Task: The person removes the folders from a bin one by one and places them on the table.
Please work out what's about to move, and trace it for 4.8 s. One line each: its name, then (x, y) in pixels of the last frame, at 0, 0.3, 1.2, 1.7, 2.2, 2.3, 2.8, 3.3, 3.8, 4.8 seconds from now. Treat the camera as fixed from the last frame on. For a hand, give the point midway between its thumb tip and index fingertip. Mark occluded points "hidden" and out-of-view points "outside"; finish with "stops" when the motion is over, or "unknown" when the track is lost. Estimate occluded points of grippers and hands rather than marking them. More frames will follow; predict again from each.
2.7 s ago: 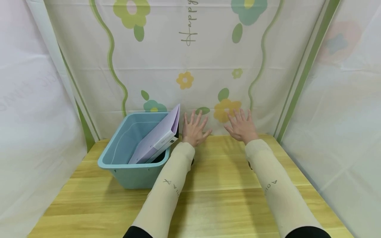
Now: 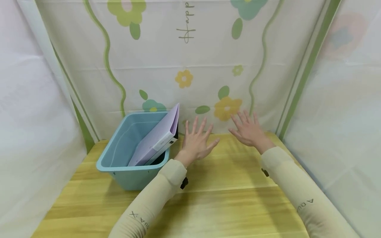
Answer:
left hand: (216, 132) (220, 133) (222, 139) unknown
right hand: (232, 123) (231, 123) (232, 125) (231, 125) (231, 126) (230, 126) (226, 128) (222, 130) (219, 134) (213, 136)

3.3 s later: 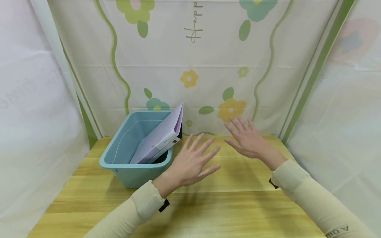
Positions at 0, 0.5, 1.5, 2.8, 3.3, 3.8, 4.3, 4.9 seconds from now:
left hand: (220, 158) (215, 162) (200, 164) (176, 163) (168, 163) (159, 164) (151, 165) (145, 164)
right hand: (226, 132) (223, 135) (217, 137) (207, 136) (201, 137) (197, 135) (195, 134) (190, 133)

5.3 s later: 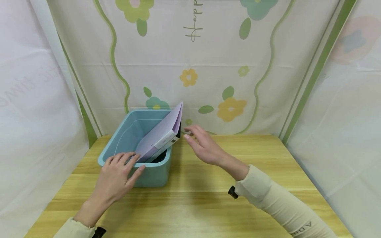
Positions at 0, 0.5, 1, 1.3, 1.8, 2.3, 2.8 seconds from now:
left hand: (140, 163) (140, 164) (138, 166) (136, 169) stops
right hand: (183, 133) (180, 132) (176, 131) (172, 127) (167, 124) (160, 123) (154, 124)

